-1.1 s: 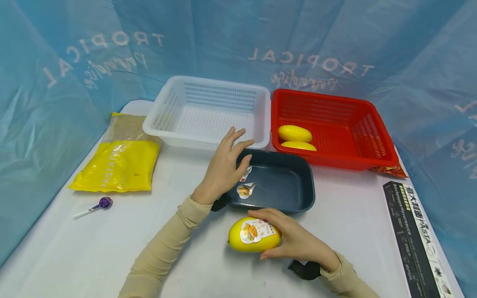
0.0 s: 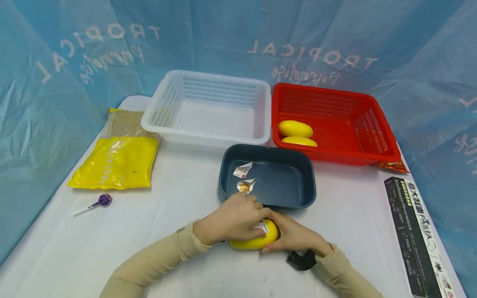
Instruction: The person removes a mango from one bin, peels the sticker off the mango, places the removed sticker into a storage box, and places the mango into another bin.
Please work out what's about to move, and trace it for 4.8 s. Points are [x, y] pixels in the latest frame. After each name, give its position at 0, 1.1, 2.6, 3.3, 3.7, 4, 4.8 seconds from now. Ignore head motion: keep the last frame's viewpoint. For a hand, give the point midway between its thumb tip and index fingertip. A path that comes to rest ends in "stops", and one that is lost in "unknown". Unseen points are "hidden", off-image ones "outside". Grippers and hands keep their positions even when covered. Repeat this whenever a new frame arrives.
white and orange fruit sticker: [259, 228] [252, 233] [252, 226] [253, 185] [269, 173] [273, 178] [277, 192]
left hand: [261, 223] [263, 210] [254, 212] [249, 173] [265, 167] [270, 172] [274, 191]

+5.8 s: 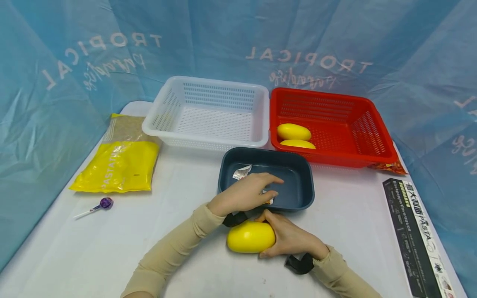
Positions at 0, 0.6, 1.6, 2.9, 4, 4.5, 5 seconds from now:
yellow mango: [251, 238] [252, 239] [253, 240] [257, 242] [315, 205] [322, 175] [314, 164]
left hand: [275, 189] [265, 199] [258, 229] [260, 247] [314, 209] [321, 178] [313, 167]
right hand: [253, 238] [252, 236] [263, 236] [282, 188] [304, 166] [338, 148] [358, 147]

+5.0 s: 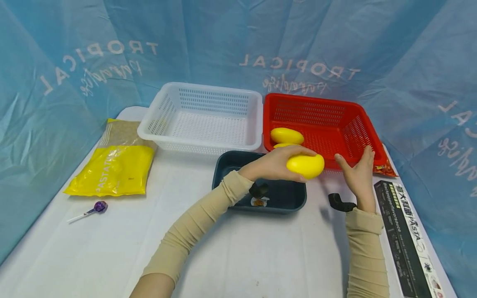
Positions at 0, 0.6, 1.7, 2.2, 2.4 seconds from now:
yellow mango: [305, 166] [299, 143] [288, 113] [290, 108] [292, 110]
left hand: [304, 168] [299, 143] [290, 111] [291, 103] [291, 105]
right hand: [347, 150] [366, 153] stops

